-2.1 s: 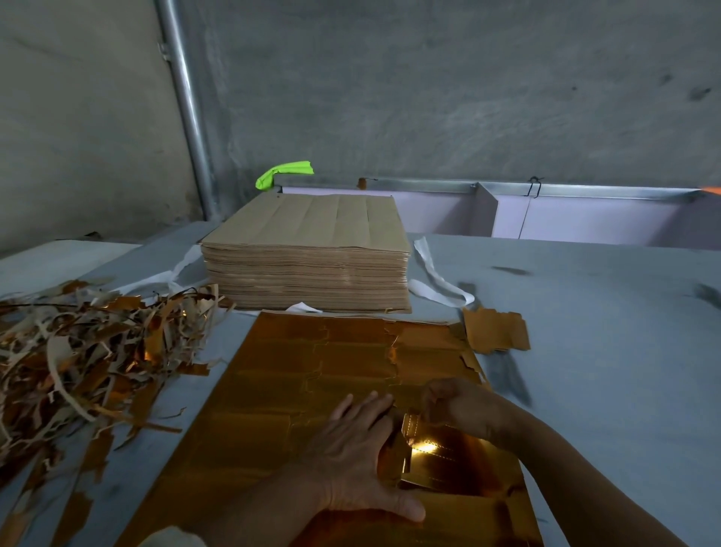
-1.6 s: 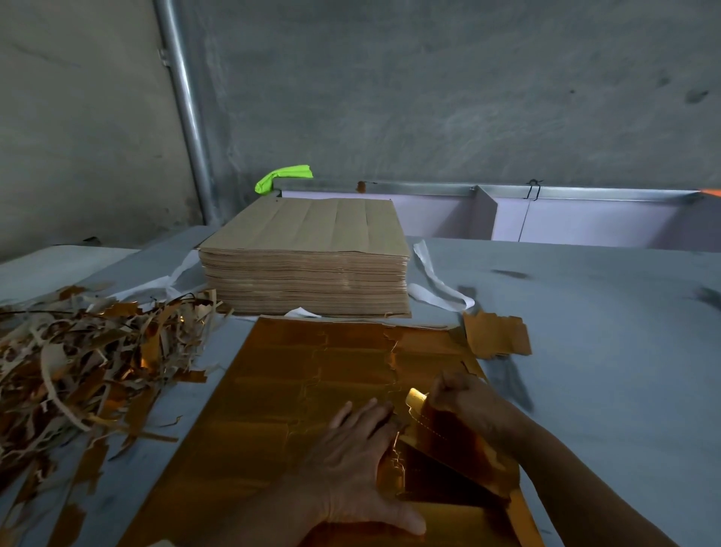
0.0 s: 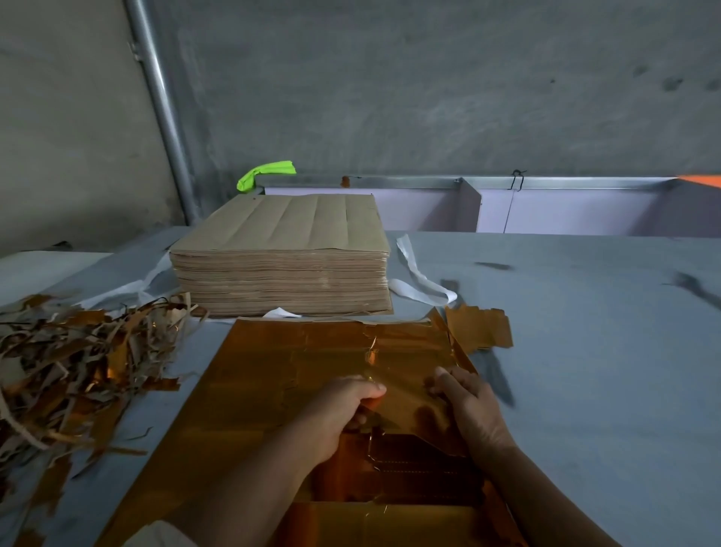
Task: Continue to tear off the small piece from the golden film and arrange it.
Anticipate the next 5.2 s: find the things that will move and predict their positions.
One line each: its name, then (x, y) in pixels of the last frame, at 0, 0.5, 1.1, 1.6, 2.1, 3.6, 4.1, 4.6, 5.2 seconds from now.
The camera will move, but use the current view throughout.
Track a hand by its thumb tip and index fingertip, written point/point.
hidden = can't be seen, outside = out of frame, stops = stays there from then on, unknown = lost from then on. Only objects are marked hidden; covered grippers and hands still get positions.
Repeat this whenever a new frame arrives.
small gold die-cut piece: (415, 408) (408, 394) (424, 350) (485, 326) (477, 330) stops
small gold die-cut piece: (422, 527) (422, 527) (422, 527) (422, 527) (422, 527) (422, 527) (441, 528) (429, 535) (431, 537)
left hand: (384, 389)/(382, 395) (378, 371)/(376, 381) (364, 359)/(366, 378) (368, 386)/(362, 391) (367, 388)/(361, 393) (412, 538)/(419, 478) outside/(451, 514) (305, 527)/(297, 453) outside/(391, 450)
right hand: (434, 364)/(423, 385) (420, 373)/(419, 384) (445, 340)/(450, 351) (517, 331)/(504, 327) (504, 348)/(497, 343) (392, 401)/(377, 404) (360, 417)/(388, 456) (377, 471)/(400, 500) (389, 512)/(412, 502)

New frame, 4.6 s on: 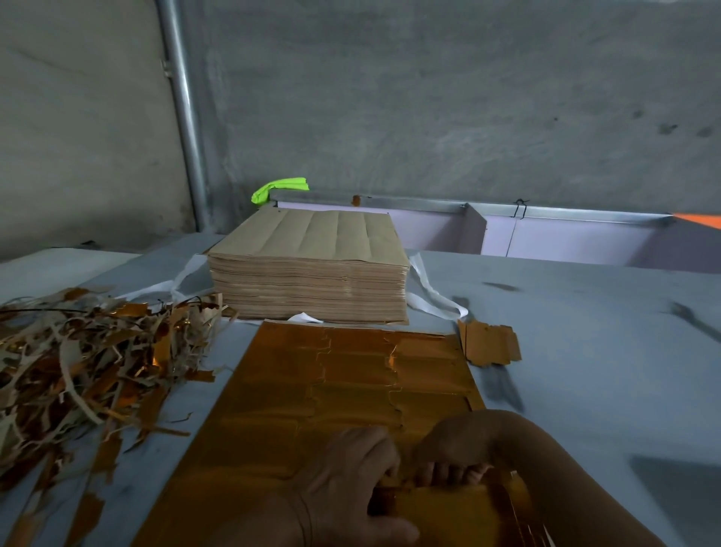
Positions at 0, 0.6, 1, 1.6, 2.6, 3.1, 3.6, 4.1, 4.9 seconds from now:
small gold die-cut piece: (453, 515) (454, 519) (463, 520) (470, 502) (452, 451) (457, 463) (450, 476) (417, 425) (415, 369)
left hand: (351, 494)/(337, 435) (412, 546)/(415, 443) outside/(415, 444) outside/(418, 452) (412, 404)/(390, 386) (426, 435)/(417, 438) (426, 446)/(419, 445) (395, 409)/(392, 408) (383, 373)/(382, 377)
right hand: (405, 458)/(428, 483) (416, 495)/(435, 488) (427, 491)/(422, 482) (431, 458)/(431, 452) (435, 393)/(433, 400) (439, 374)/(444, 404) (442, 395)/(450, 424) (442, 397)/(450, 426) (475, 346)/(472, 372)

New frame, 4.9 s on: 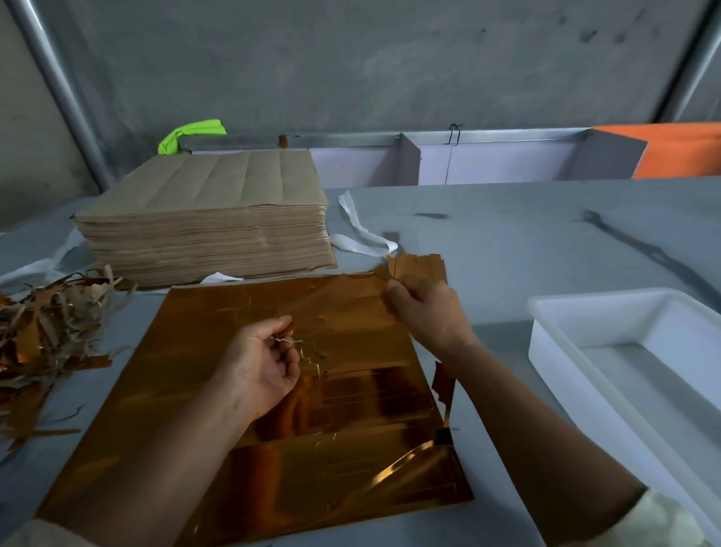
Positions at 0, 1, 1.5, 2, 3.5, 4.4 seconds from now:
small gold die-cut piece: (338, 312) (346, 323) (336, 311) (341, 309) (411, 265) (412, 274)
white plastic tray: (642, 378) (693, 409) (619, 354) (578, 323) (564, 322) (564, 322)
left hand: (295, 324)/(297, 328) (302, 327)/(304, 333) (293, 319)/(293, 323) (313, 320)/(303, 320) (318, 334)/(327, 349) (325, 337)/(331, 352)
right hand: (389, 280)/(388, 307) (529, 321)/(518, 297) (482, 285)/(479, 268) (470, 264)/(470, 251) (434, 271)/(422, 269) (436, 283)/(441, 275)

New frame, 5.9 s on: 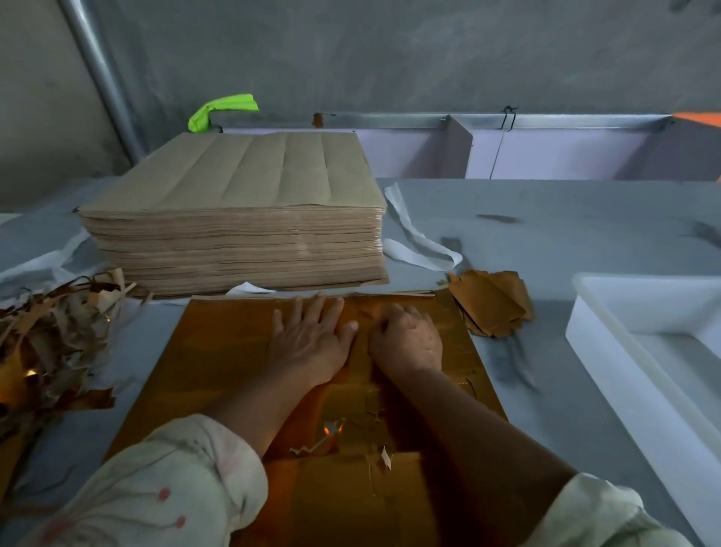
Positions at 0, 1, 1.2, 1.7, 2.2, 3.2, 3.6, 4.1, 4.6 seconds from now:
jagged scrap strip: (408, 294) (376, 285) (375, 285) (382, 283) (424, 304) (433, 380) (444, 347) (377, 320) (265, 345)
left hand: (353, 318)/(339, 293) (355, 320)/(340, 291) (355, 322)/(339, 292) (360, 319)/(331, 287) (360, 322)/(331, 289) (346, 406)/(321, 360) (371, 418)/(345, 365) (419, 395)/(403, 380) (285, 342)/(294, 356)
right hand: (373, 315)/(383, 314) (365, 292)/(369, 277) (366, 286)/(368, 284) (376, 281)/(375, 280) (438, 246)/(428, 253) (415, 388)/(410, 394) (443, 370)/(449, 382) (376, 346)/(359, 348) (275, 331)/(269, 345)

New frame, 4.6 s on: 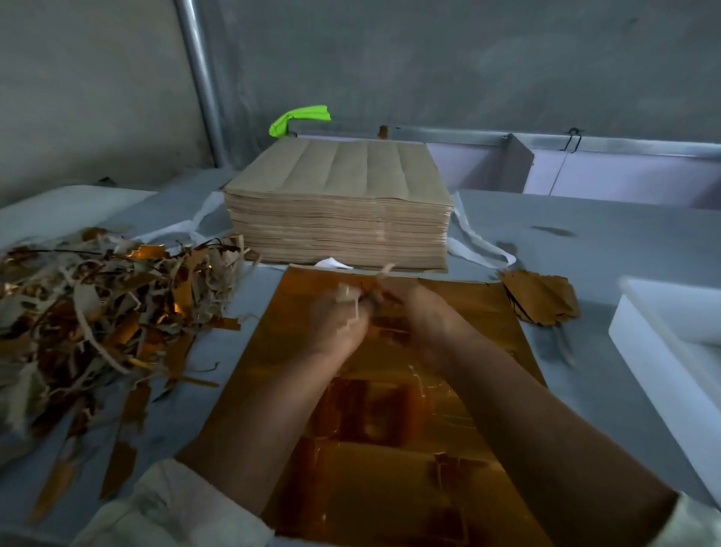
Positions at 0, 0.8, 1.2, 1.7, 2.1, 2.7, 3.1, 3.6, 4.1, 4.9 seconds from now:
jagged scrap strip: (358, 295) (226, 214) (237, 252) hidden hidden hidden hidden hidden hidden hidden
long thin scrap strip: hidden (375, 273) (375, 273) (375, 273) (375, 273) (375, 273) (375, 273) (375, 273) (378, 274) (319, 234)
left hand: (375, 293)/(381, 304) (238, 255)/(194, 222) (202, 254)/(174, 247) (374, 285)/(347, 251) (376, 296)/(340, 271) (379, 302)/(343, 272) (373, 299)/(343, 271) (374, 286)/(351, 261) (376, 287)/(349, 270) (333, 261)/(333, 267)
right hand: (375, 280)/(366, 292) (395, 347)/(405, 324) (396, 347)/(405, 326) (402, 338)/(413, 314) (406, 306)/(436, 297) (405, 298)/(429, 293) (407, 301)/(417, 295) (408, 300)/(417, 293) (409, 300)/(419, 293) (431, 299)/(432, 286)

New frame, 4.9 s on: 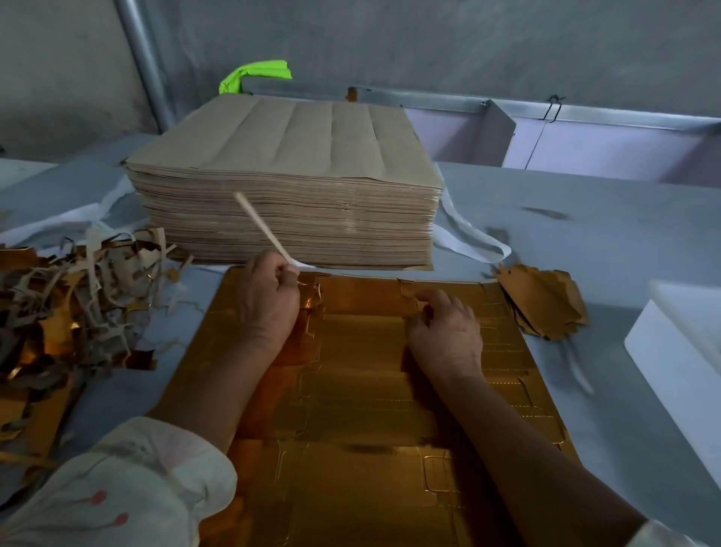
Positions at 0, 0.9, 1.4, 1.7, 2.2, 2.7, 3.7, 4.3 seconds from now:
long thin scrap strip: (265, 229) (208, 246) (212, 247) (215, 246) (217, 242) hidden hidden hidden
small gold die-cut piece: (360, 297) (360, 297) (360, 297) (360, 297) (362, 297) (358, 288) (374, 287) (378, 282)
left hand: (288, 262)/(289, 271) (244, 256)/(249, 264) (244, 257)/(251, 262) (245, 254)/(252, 261) (251, 254)/(258, 263) (261, 259)/(265, 253) (306, 293)/(313, 264) (343, 308)/(335, 295)
right hand: (417, 311)/(418, 291) (455, 305)/(440, 273) (406, 302)/(410, 304) (412, 293)/(403, 300) (411, 285)/(407, 287) (390, 281)/(398, 290) (417, 281)/(421, 270) (419, 296)/(424, 277)

